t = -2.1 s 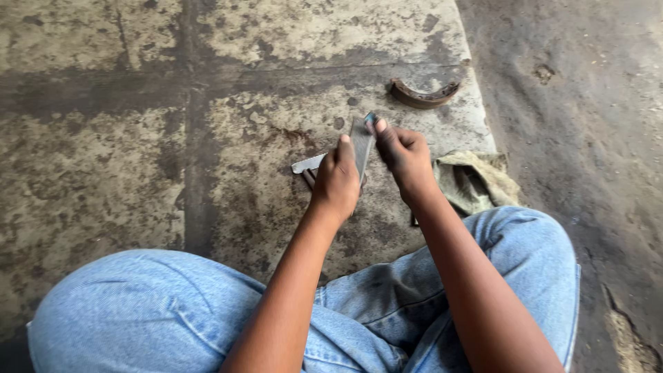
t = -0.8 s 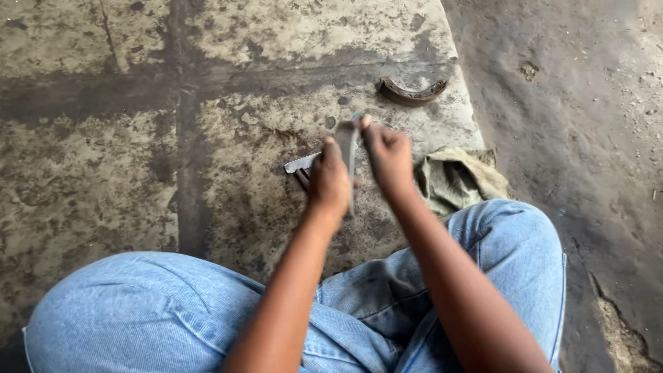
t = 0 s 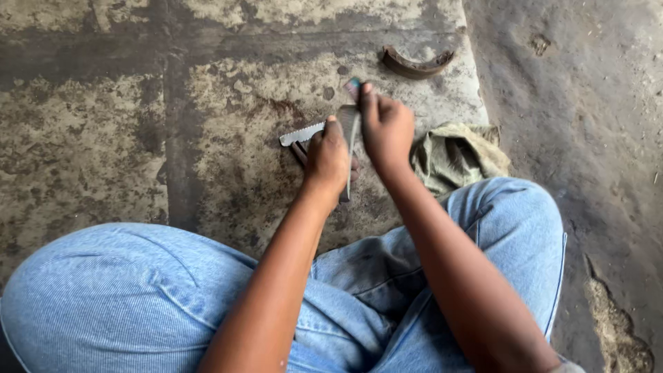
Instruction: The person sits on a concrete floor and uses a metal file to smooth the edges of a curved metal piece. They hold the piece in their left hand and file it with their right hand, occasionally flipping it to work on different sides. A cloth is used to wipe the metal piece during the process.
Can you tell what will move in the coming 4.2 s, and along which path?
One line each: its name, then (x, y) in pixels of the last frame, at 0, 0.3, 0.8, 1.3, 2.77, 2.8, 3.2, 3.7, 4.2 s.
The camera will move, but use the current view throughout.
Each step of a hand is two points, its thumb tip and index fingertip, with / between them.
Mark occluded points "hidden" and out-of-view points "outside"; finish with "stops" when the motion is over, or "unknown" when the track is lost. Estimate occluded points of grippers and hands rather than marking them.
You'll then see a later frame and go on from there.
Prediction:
curved grey metal brake shoe: (348, 137) (350, 134) (337, 106) (334, 120) (347, 112) (347, 112) (340, 103) (345, 129) (342, 131)
folded piece of sandpaper: (355, 89) (362, 96) (398, 81) (344, 111) (355, 108) (354, 107) (350, 115) (363, 102) (345, 116)
left hand: (329, 121)/(350, 144) (330, 116)/(350, 146) (310, 91)/(344, 112) (309, 96)/(344, 121) (339, 108)/(353, 135) (338, 108)/(353, 133) (331, 106)/(346, 127) (326, 106)/(348, 130) (324, 110)/(344, 135)
right hand: (367, 85)/(368, 119) (373, 93)/(373, 127) (408, 84)/(394, 106) (356, 121)/(360, 119) (365, 113)/(374, 109) (363, 113)/(374, 111) (351, 130)/(353, 116) (361, 111)/(367, 111) (354, 114)/(349, 131)

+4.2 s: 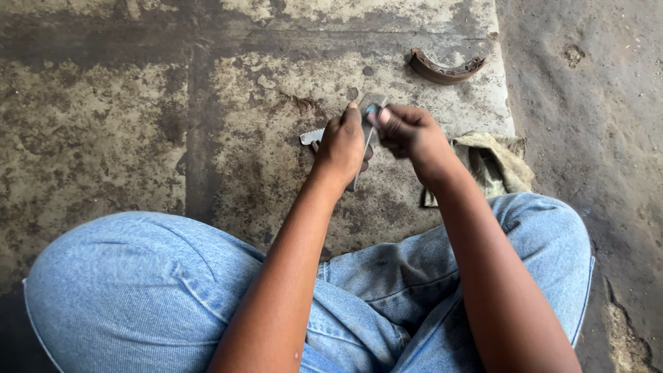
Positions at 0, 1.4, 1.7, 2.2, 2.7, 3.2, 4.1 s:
curved grey metal brake shoe: (368, 128) (364, 125) (365, 128) (366, 132) (373, 127) (375, 136) (316, 92)
folded piece of sandpaper: (373, 113) (373, 103) (377, 97) (379, 105) (388, 99) (379, 104) (476, 78)
left hand: (351, 107)/(369, 133) (346, 108)/(367, 132) (347, 114)/(358, 149) (350, 119)/(362, 151) (355, 120)/(367, 156) (366, 127)/(369, 151) (301, 88)/(316, 86)
right hand: (382, 112)/(376, 129) (382, 106)/(385, 132) (387, 94)/(388, 126) (388, 104)/(386, 137) (396, 98)/(387, 120) (392, 100)/(391, 125) (494, 75)/(468, 106)

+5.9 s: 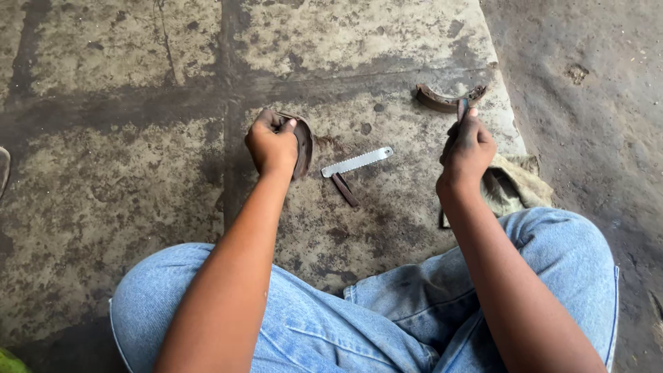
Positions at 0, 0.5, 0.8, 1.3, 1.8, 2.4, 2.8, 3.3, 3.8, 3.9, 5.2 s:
curved grey metal brake shoe: (301, 140) (288, 123) (316, 101) (362, 126) (325, 149) (307, 160) (319, 141) (308, 142) (314, 144) (319, 140) (366, 152)
folded piece of sandpaper: (462, 112) (470, 114) (407, 150) (404, 217) (404, 217) (404, 217) (404, 217) (404, 217) (404, 217) (404, 217) hidden
dirty olive-green cloth: (512, 186) (512, 186) (512, 186) (512, 186) (512, 186) (472, 194) (484, 179) (463, 178) (454, 194) (455, 191) (393, 173)
left hand: (291, 119)/(278, 129) (273, 112)/(266, 119) (303, 99)/(292, 95) (335, 91)/(343, 82) (295, 118)/(340, 122) (275, 117)/(318, 114) (290, 101)/(341, 114) (280, 105)/(326, 117) (292, 107)/(332, 120) (295, 107)/(335, 121) (349, 125)/(367, 154)
right hand: (477, 109)/(458, 134) (484, 113)/(463, 137) (409, 145)/(412, 150) (369, 187)/(354, 165) (362, 184)/(374, 170) (487, 162)/(489, 159) (507, 123)/(515, 113) (490, 145)/(491, 124) (440, 173)/(447, 169) (438, 162)/(447, 160) (415, 131)/(412, 121)

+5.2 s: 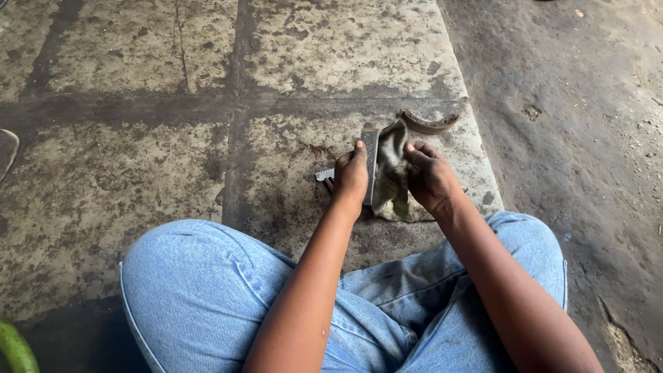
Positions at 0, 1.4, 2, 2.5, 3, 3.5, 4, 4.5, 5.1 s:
curved grey metal brake shoe: (370, 164) (386, 165) (386, 163) (383, 160) (381, 155) (385, 171) (383, 165) (366, 165) (380, 167)
dirty olive-green cloth: (394, 174) (398, 189) (398, 188) (399, 186) (397, 196) (399, 194) (391, 193) (389, 197) (397, 195)
left hand: (358, 142)/(370, 165) (377, 142)/(385, 172) (378, 139)/(382, 167) (373, 135)/(386, 157) (369, 136)/(378, 154) (378, 140)/(381, 158) (374, 146)/(385, 162) (344, 134)/(357, 140) (354, 130)/(367, 133)
right hand: (408, 149)/(405, 142) (402, 154)/(397, 151) (415, 143)/(405, 151) (406, 157)/(401, 148) (386, 167)/(384, 154) (396, 153)/(392, 158) (390, 155)/(388, 161) (371, 174)/(373, 161) (385, 164)/(392, 162)

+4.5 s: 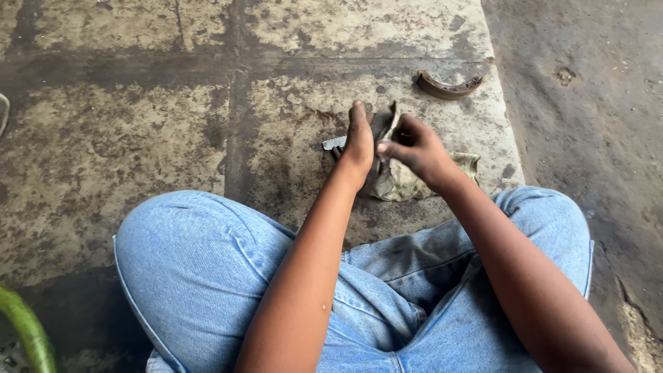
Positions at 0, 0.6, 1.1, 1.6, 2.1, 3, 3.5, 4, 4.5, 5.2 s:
curved grey metal brake shoe: (377, 135) (392, 137) (402, 141) (361, 128) (366, 128) (370, 130) (366, 130) (357, 114) (353, 123) (357, 156)
dirty olive-green cloth: (403, 172) (412, 170) (420, 159) (466, 141) (467, 128) (447, 149) (456, 147) (493, 159) stops
flat silver metal file: (336, 143) (336, 143) (336, 143) (336, 143) (336, 143) (336, 143) (336, 143) (336, 143) (336, 143) (355, 138)
left hand: (354, 100)/(368, 107) (366, 96)/(379, 99) (383, 104)/(411, 132) (338, 111)/(363, 115) (342, 107)/(363, 116) (347, 102)/(371, 120) (342, 101)/(369, 116) (338, 102)/(364, 92) (341, 108)/(364, 107) (350, 148)/(347, 166)
right hand: (382, 145)/(386, 131) (398, 134)/(407, 133) (421, 111)/(432, 122) (529, 83)/(488, 87) (556, 81)/(473, 73) (526, 90)/(478, 105) (568, 108)/(523, 104) (423, 125)/(424, 123) (385, 176)/(388, 145) (378, 166)/(370, 134)

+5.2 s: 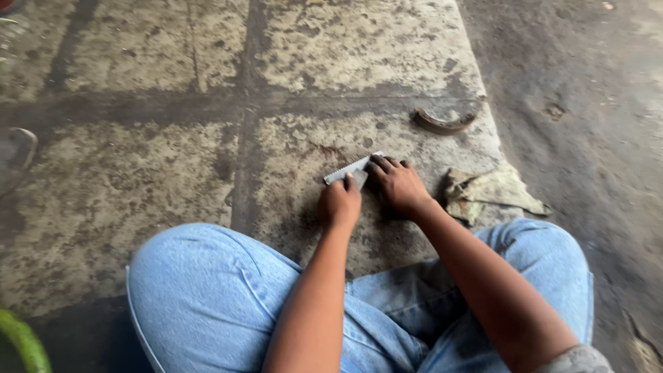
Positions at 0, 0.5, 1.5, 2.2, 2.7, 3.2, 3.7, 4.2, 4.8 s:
curved grey metal brake shoe: (357, 181) (355, 178) (354, 177) (357, 169) (361, 159) (359, 164) stops
flat silver metal file: (352, 168) (365, 162) (362, 159) (366, 153) (369, 144) (364, 150) (370, 145) (361, 151) (373, 149)
left hand: (351, 174)/(348, 190) (348, 172)/(346, 190) (342, 169)/(347, 188) (342, 162)/(347, 180) (347, 152)/(355, 171) (345, 153)/(354, 171) (347, 156)/(354, 175) (349, 158)/(355, 178) (350, 163)/(354, 182)
right hand: (378, 191)/(369, 160) (384, 178)/(383, 166) (366, 174)/(372, 180) (373, 165)/(378, 172) (380, 157)/(381, 157) (373, 154)/(380, 164) (375, 151)/(377, 159) (370, 158)/(374, 166) (377, 162)/(379, 169)

